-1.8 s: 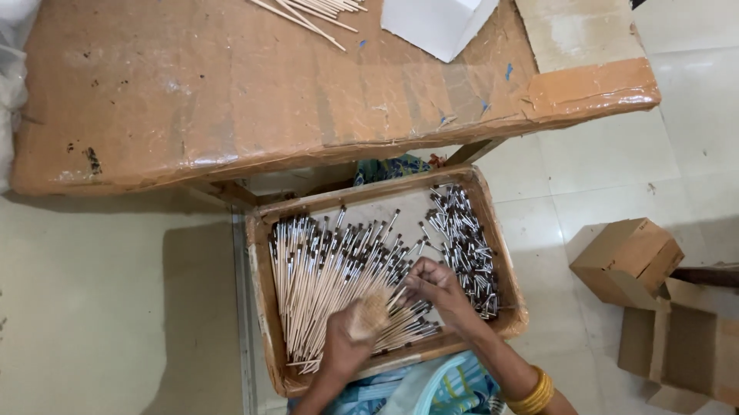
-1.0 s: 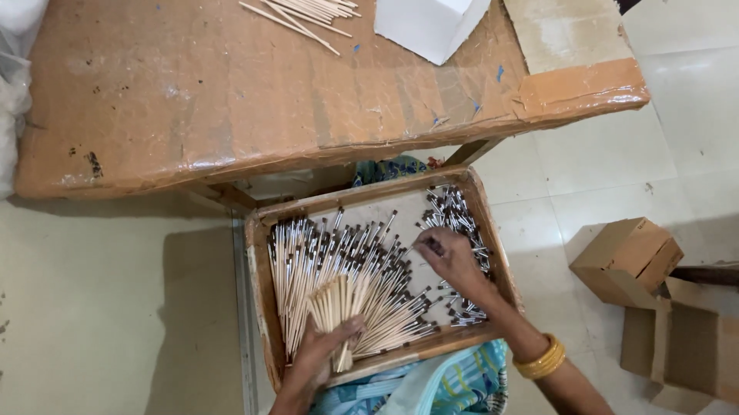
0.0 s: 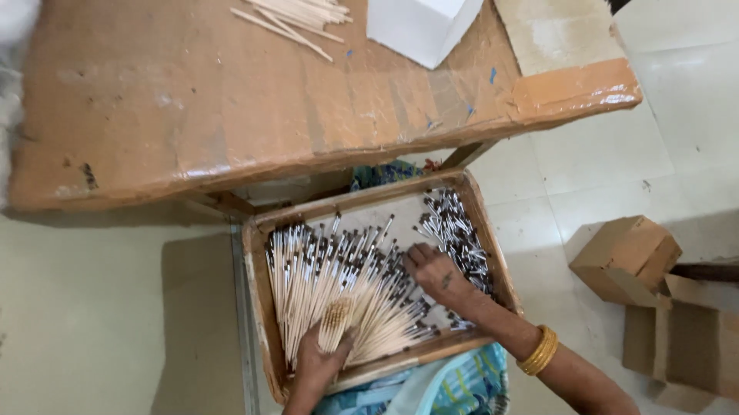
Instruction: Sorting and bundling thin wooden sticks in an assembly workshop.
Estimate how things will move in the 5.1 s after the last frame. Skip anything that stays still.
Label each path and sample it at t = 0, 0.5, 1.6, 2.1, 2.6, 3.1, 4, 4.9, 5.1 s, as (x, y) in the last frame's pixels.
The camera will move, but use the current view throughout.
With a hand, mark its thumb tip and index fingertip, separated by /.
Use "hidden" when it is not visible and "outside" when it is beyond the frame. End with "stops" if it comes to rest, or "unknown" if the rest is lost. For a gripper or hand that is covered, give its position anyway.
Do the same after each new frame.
bundle of thin wooden sticks: (334, 324) (341, 319) (327, 331) (347, 319) (346, 318) (347, 324) (328, 313) (349, 322) (366, 337)
left hand: (354, 335)/(326, 321) (365, 321)/(365, 317) (344, 332)/(311, 335) (371, 324)/(373, 326) (367, 326)/(359, 309) (348, 333)/(341, 314) (344, 319)/(337, 306) (372, 332)/(373, 318) (363, 344)/(360, 322)
right hand: (422, 268)/(409, 257) (402, 264)/(402, 265) (409, 252)/(408, 250) (406, 270)/(404, 273) (394, 280)/(395, 284) (402, 260)/(404, 258) (430, 243)/(420, 235) (403, 282)/(404, 286) (406, 263)/(401, 264)

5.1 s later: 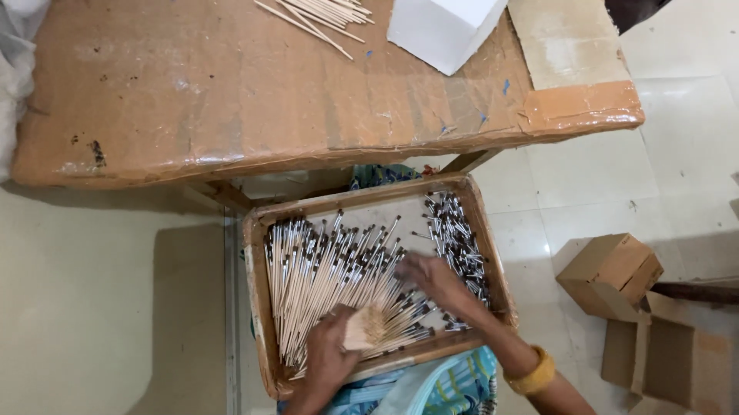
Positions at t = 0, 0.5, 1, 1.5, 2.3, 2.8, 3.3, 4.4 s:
bundle of thin wooden sticks: (366, 327) (325, 316) (358, 308) (379, 336) (348, 309) (369, 321) (331, 318) (359, 308)
left hand: (362, 334)/(360, 313) (349, 319)/(336, 303) (379, 310)/(387, 305) (377, 344)/(373, 317) (371, 315)/(372, 310) (377, 332)/(377, 317) (349, 329)/(341, 321) (381, 313)/(389, 310)
right hand: (410, 257)/(405, 257) (431, 222)/(433, 219) (420, 260)/(418, 263) (401, 281)/(402, 287) (414, 260)/(411, 263) (402, 279)/(403, 283) (428, 204)/(426, 186) (419, 263)/(419, 269)

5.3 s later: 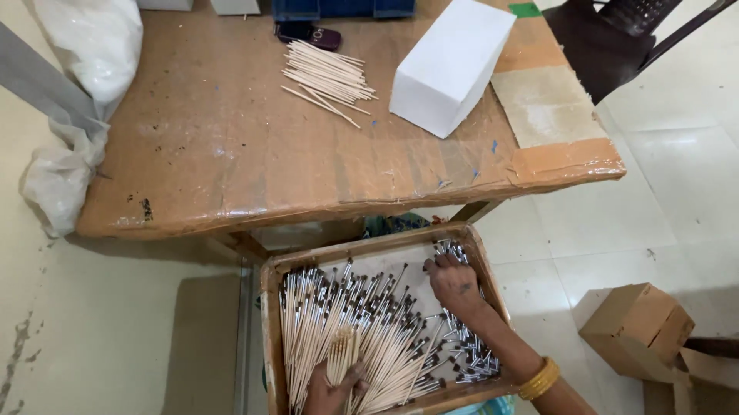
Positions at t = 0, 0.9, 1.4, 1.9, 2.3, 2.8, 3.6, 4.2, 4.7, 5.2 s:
bundle of thin wooden sticks: (341, 355) hidden hidden (326, 337) (326, 350) (334, 348) (374, 354) (351, 361) (398, 354) (362, 351)
right hand: (437, 277)/(432, 270) (412, 316)/(415, 319) (406, 308)/(398, 308) (396, 336)/(394, 330) (395, 339)/(390, 331) (423, 279)/(422, 272) (412, 314)/(410, 317) (387, 393)/(378, 355) (444, 301)/(442, 288) (352, 298)/(363, 266)

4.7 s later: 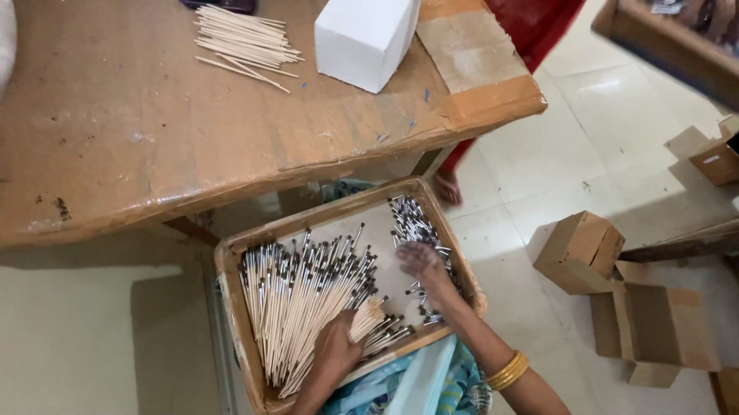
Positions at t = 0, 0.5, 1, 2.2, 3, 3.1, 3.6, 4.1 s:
bundle of thin wooden sticks: (366, 319) (331, 325) (277, 328) (279, 334) (280, 334) (283, 328) (277, 324) (271, 320)
left hand: (364, 336)/(357, 313) (340, 339)/(324, 321) (294, 322)/(301, 315) (297, 330)/(298, 323) (299, 326)/(301, 312) (302, 327)/(310, 315) unknown
right hand: (404, 261)/(400, 249) (312, 274)/(318, 241) (310, 284)/(316, 252) (309, 288)/(317, 255) (311, 288)/(318, 256) (314, 286)/(320, 255) (305, 284)/(311, 253) (306, 280)/(313, 248)

